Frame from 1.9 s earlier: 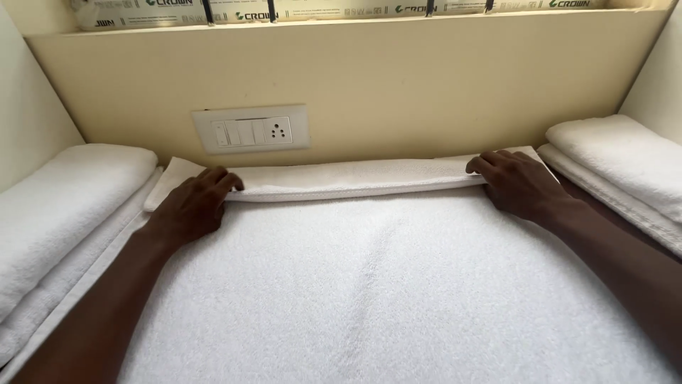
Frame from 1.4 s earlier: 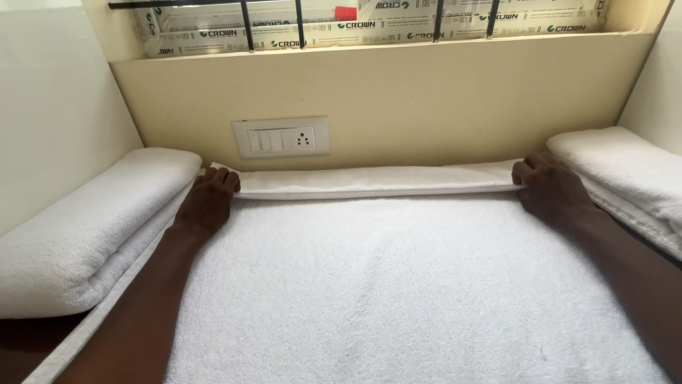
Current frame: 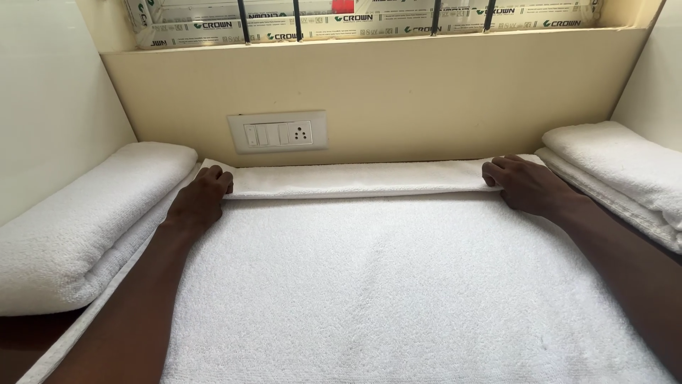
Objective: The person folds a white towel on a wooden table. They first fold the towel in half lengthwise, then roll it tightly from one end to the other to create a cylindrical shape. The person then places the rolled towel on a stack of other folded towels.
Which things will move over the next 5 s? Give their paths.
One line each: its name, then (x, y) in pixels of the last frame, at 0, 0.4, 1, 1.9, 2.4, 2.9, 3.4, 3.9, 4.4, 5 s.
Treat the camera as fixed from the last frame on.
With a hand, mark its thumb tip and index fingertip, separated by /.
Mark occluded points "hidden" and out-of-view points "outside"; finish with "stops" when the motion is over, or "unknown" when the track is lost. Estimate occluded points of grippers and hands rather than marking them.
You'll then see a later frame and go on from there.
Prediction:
white towel: (373, 267) (374, 255) (371, 253) (370, 226) (369, 221) (370, 228) (373, 234) (373, 257) (380, 294) (378, 292)
left hand: (216, 196)/(226, 192) (205, 205)/(221, 191) (357, 194)/(347, 167) (347, 184)/(335, 159) (307, 180)/(298, 163) (246, 194)/(245, 160) (233, 194)/(237, 167) (182, 193)/(199, 165) (130, 244)/(170, 224) (361, 239)/(343, 202)
right hand: (501, 183)/(494, 182) (545, 188)/(517, 175) (372, 182)/(381, 173) (419, 169)/(413, 157) (447, 172)/(446, 157) (487, 186)/(473, 159) (494, 173)/(487, 151) (558, 186)/(540, 163) (587, 254)/(551, 204) (424, 236)/(428, 202)

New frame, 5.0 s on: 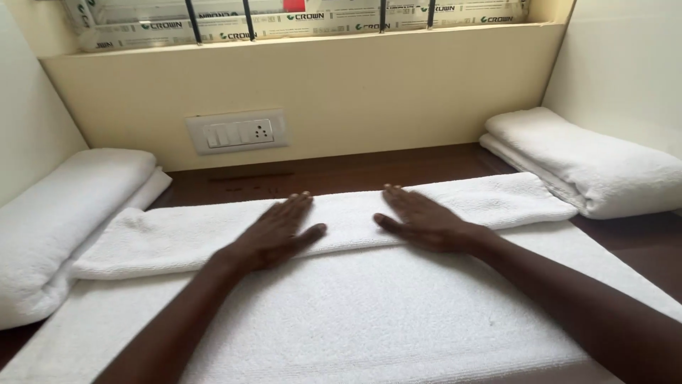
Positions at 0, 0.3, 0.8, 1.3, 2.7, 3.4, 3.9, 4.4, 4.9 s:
white towel: (341, 279) (366, 285) (358, 281) (354, 255) (344, 217) (345, 221) (334, 209) (344, 202) (345, 213)
left hand: (322, 230)/(306, 196) (262, 221)/(255, 196) (231, 213)/(214, 199) (202, 166)/(182, 178) (313, 176)/(304, 158) (224, 180)/(213, 170) (310, 190)/(303, 174) (344, 188)/(335, 165) (326, 183)/(335, 174)
right hand: (381, 224)/(388, 192) (484, 205)/(489, 185) (457, 197)/(462, 176) (477, 156)/(492, 154) (377, 166)/(382, 145) (449, 163)/(455, 146) (371, 188)/(367, 168) (366, 192)/(372, 166) (401, 179)/(405, 161)

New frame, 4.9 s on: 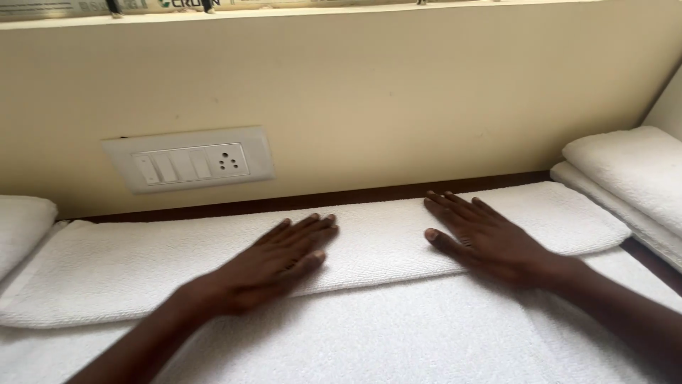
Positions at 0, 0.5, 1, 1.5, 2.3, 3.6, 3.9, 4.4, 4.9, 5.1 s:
white towel: (346, 293) (334, 290) (328, 282) (342, 322) (349, 370) outside outside outside outside (377, 371)
left hand: (317, 256)/(331, 225) (120, 281)/(148, 214) (119, 239)/(123, 185) (35, 272)/(72, 221) (318, 284)/(296, 225) (133, 349)/(112, 287) (232, 380)/(231, 302) (121, 332)/(107, 286) (132, 326)/(150, 288) (144, 283)/(161, 252)
right hand: (436, 236)/(435, 198) (490, 217)/(472, 174) (503, 206)/(494, 169) (577, 232)/(582, 208) (374, 292)/(373, 237) (547, 272)/(535, 229) (533, 262)/(527, 221) (597, 264)/(586, 225) (565, 259)/(545, 220) (568, 255)/(520, 214)

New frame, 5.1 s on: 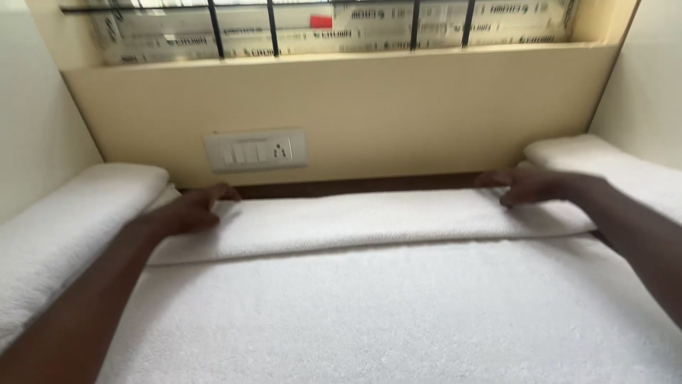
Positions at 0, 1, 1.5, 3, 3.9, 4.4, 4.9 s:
white towel: (373, 279) (353, 251) (357, 304) (388, 313) (375, 323) (391, 319) (359, 315)
left hand: (230, 212)/(238, 199) (204, 197)/(198, 171) (150, 258)/(189, 224) (241, 238)/(222, 226) (251, 241)/(229, 222) (254, 255)/(226, 222) (208, 238)/(212, 192)
right hand: (503, 205)/(474, 182) (489, 176)/(499, 154) (565, 244)/(520, 206) (564, 231)/(572, 207) (424, 249)/(416, 216) (496, 229)/(486, 212) (560, 200)/(536, 178)

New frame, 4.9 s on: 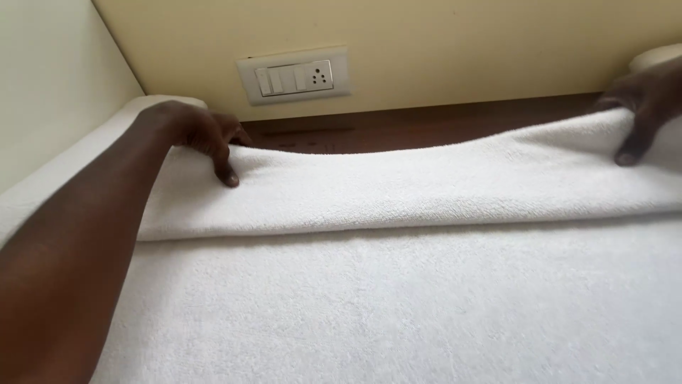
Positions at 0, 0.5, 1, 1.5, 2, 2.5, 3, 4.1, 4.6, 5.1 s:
white towel: (394, 256) (401, 228) (409, 257) (424, 267) (401, 262) (409, 265) (414, 262) (411, 264) (399, 258) (387, 230)
left hand: (247, 171)/(250, 130) (240, 145)/(230, 121) (200, 200)/(216, 166) (324, 196)/(322, 158) (340, 187)/(328, 159) (238, 169)/(221, 169) (279, 144)/(259, 147) (264, 197)/(262, 157) (250, 190)/(263, 143) (232, 163)/(239, 129)
right hand: (648, 139)/(619, 116) (592, 134)/(602, 105) (646, 206)/(625, 153) (534, 192)/(518, 136) (503, 180)/(520, 153) (611, 175)/(627, 158) (612, 174)/(628, 154) (599, 187)/(570, 142) (564, 188)/(566, 146) (566, 143)/(567, 111)

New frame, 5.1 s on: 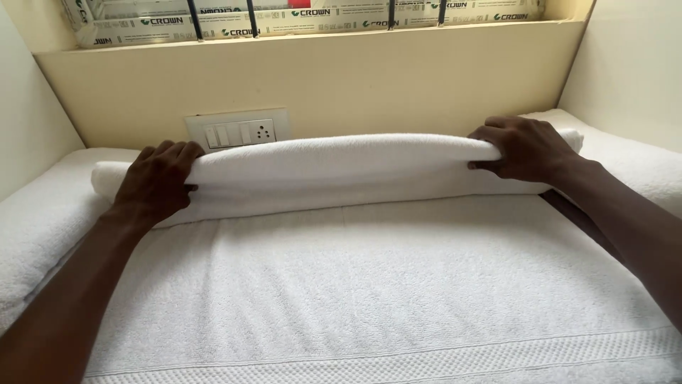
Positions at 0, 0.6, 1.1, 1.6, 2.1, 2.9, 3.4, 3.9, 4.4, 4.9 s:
white towel: (341, 245) (362, 285) (338, 281) (358, 281) (352, 281) (345, 234) (347, 283) (354, 245) stops
left hand: (189, 191)/(197, 159) (233, 231)/(226, 203) (290, 222)/(278, 200) (211, 212)/(194, 200) (204, 211)/(187, 182) (202, 197)/(188, 160) (183, 282)/(190, 233) (265, 269)/(258, 204) (343, 216)/(331, 190) (230, 209)/(211, 195)
right hand: (474, 167)/(473, 144) (489, 182)/(478, 169) (391, 222)/(400, 189) (508, 203)/(516, 178) (490, 203)/(469, 176) (468, 177)/(471, 144) (498, 279)/(480, 232) (426, 257)/(412, 212) (356, 222)/(369, 189) (499, 204)/(497, 184)

